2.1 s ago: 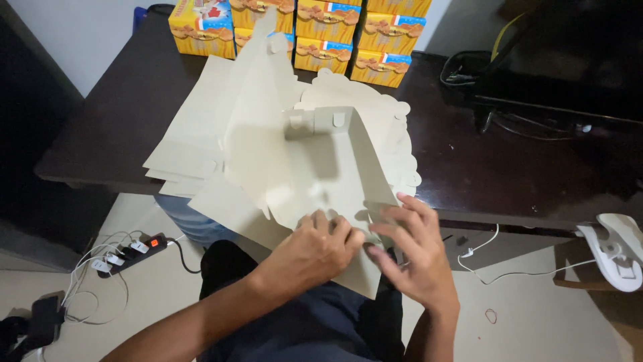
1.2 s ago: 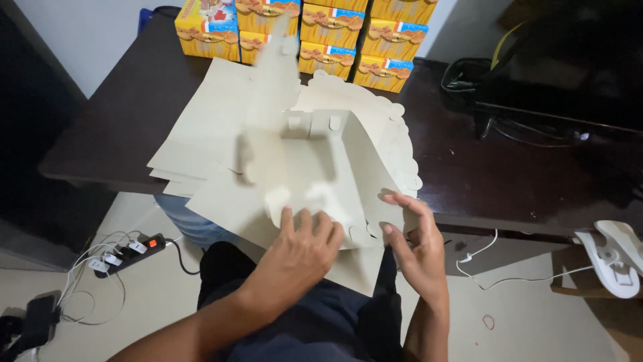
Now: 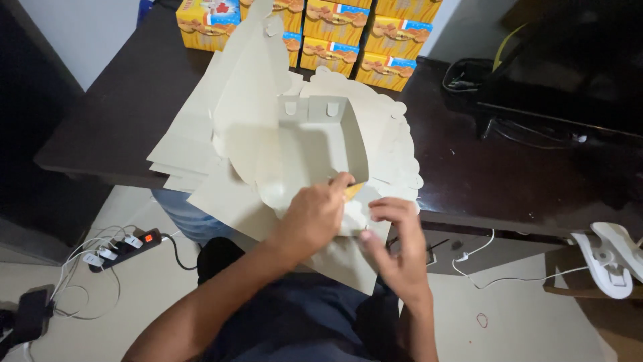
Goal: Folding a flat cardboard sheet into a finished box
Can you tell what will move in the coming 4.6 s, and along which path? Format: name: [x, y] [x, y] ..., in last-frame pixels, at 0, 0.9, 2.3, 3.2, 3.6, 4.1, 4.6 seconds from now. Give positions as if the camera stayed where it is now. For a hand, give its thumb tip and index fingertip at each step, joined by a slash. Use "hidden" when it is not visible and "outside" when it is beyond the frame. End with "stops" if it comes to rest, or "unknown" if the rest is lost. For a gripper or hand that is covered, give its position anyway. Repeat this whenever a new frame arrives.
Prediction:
yellow and blue cardboard box with scalloped lid: [296, 149] [305, 143] [288, 161] stops
left hand: [338, 199]/[352, 185] [337, 197]/[352, 199] [359, 221]/[372, 214] [353, 221]/[353, 213] [348, 212]/[348, 218] [347, 212]/[353, 211] [354, 211]/[357, 204]
right hand: [364, 231]/[372, 215] [351, 222]/[345, 225] [371, 215]/[370, 217] [353, 216]/[361, 189] [348, 217]/[357, 193] [347, 219]/[357, 197] [347, 222]/[371, 178]

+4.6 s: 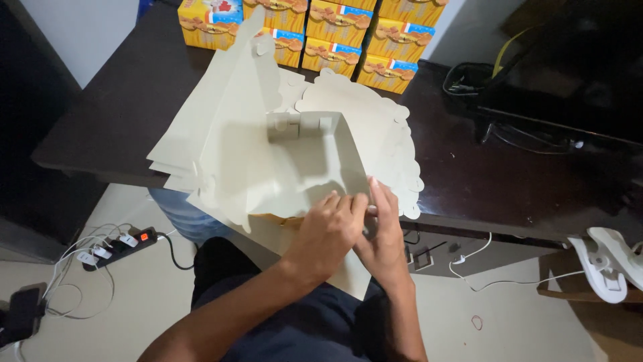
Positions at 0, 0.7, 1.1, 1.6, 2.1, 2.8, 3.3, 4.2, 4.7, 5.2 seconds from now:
yellow and blue cardboard box with scalloped lid: [286, 161] [297, 145] [307, 139] [339, 133] [334, 132] [339, 129] [337, 124] [341, 118] [337, 118] [342, 127]
left hand: [355, 213]/[358, 206] [273, 214]/[285, 195] [311, 184]/[312, 173] [347, 179]/[351, 187] [346, 178]/[352, 184] [356, 176]/[359, 179] [347, 175]/[344, 173] [376, 156]/[376, 168] [379, 159]/[380, 173] [361, 168]/[361, 153]
right hand: [348, 224]/[374, 180] [375, 184]/[377, 178] [373, 185]/[375, 167] [363, 198]/[358, 207] [361, 200]/[352, 209] [361, 204]/[353, 210] [366, 194]/[357, 201] [353, 193]/[352, 198] [350, 198]/[347, 206] [355, 201]/[363, 206]

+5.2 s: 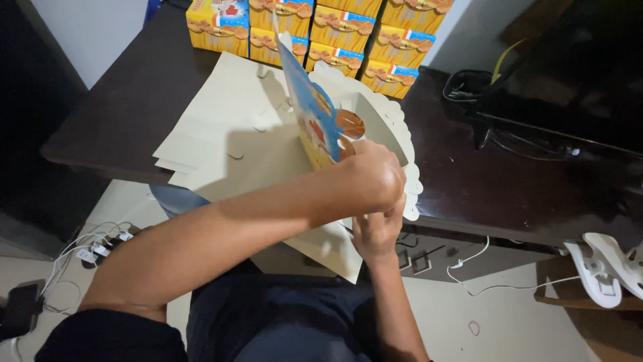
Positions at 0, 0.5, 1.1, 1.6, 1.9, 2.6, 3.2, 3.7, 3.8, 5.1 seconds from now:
yellow and blue cardboard box with scalloped lid: [342, 129] [330, 131] [358, 138] [352, 132] [355, 135] [352, 135] [355, 133] [347, 142] [343, 143] [311, 132]
left hand: [359, 169]/[360, 154] [368, 186]/[363, 192] [348, 177]/[348, 177] [349, 179]/[350, 172] [349, 179]/[350, 170] [364, 188]/[360, 164] [376, 185]/[372, 183] [379, 97]/[348, 106] [371, 102]/[349, 107] [362, 126]/[366, 125]
right hand: [354, 201]/[361, 206] [384, 246]/[396, 244] [302, 265]/[293, 248] [266, 273]/[262, 259] [275, 291]/[274, 276] [341, 282]/[344, 268] [397, 188]/[398, 167] [367, 134]/[370, 137] [372, 137]/[373, 139] [376, 144]/[377, 142]

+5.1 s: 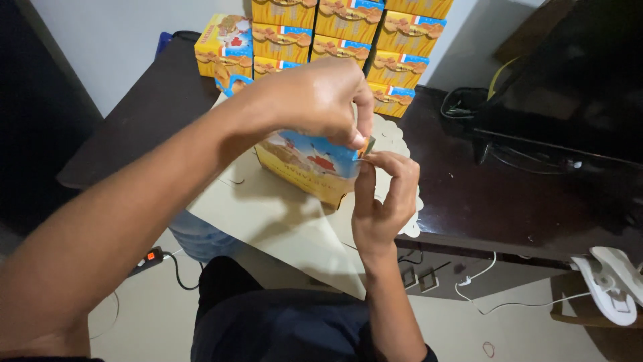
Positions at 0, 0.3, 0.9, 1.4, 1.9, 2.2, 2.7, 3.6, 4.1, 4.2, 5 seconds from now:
yellow and blue cardboard box with scalloped lid: [309, 153] [310, 154] [306, 150] [320, 159] [340, 183] [342, 200] [339, 176] [334, 182] [332, 184] [332, 183] [330, 178]
left hand: [358, 146]/[361, 145] [364, 152]/[363, 149] [348, 136]/[366, 153] [383, 132]/[402, 133] [418, 129]/[414, 134] [408, 105]/[409, 109] [390, 95]/[381, 98] [387, 104]/[386, 105] [383, 113]/[386, 104] [387, 115]/[392, 105] [356, 93]/[373, 96]
right hand: [371, 163]/[372, 160] [375, 163]/[374, 160] [370, 159]/[378, 160] [415, 142]/[424, 144] [423, 121]/[427, 122] [422, 114]/[425, 110] [404, 104]/[394, 97] [404, 111]/[389, 107] [404, 108]/[388, 103] [407, 111]/[392, 111] [386, 123]/[400, 119]

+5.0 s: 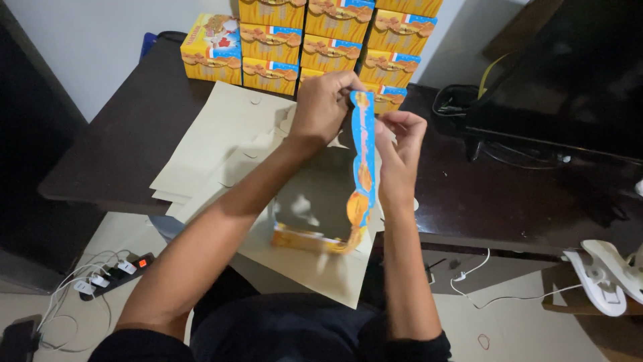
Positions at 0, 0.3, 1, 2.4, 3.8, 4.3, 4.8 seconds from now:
yellow and blue cardboard box with scalloped lid: [323, 181] [324, 178] [329, 164] [320, 164] [315, 170] [313, 170] [313, 175]
left hand: [348, 95]/[365, 97] [311, 89]/[336, 81] [378, 171]/[376, 179] [383, 185]/[387, 181] [373, 184]/[370, 186] [375, 189]/[373, 186] [379, 191]/[379, 191]
right hand: [379, 125]/[393, 120] [402, 215]/[402, 169] [383, 195]/[389, 186] [392, 182]/[396, 181] [381, 186]/[392, 186] stops

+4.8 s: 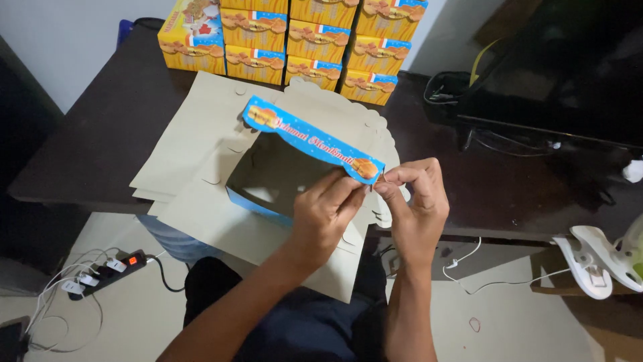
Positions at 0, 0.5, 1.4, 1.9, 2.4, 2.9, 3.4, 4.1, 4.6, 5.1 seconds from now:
left hand: [369, 184]/[368, 185] [358, 182]/[355, 184] [359, 183]/[355, 188] [353, 184]/[351, 189] [354, 180]/[353, 177] [357, 177]/[357, 172] [358, 176]/[358, 175] [353, 180]/[346, 177] stops
right hand: [373, 179]/[385, 179] [365, 184]/[375, 177] [364, 176]/[380, 163] [358, 178]/[376, 165] [361, 177]/[378, 161] [369, 175]/[375, 170] [371, 174]/[375, 171] [359, 179]/[366, 170] [362, 179]/[370, 174] [365, 180]/[381, 176]

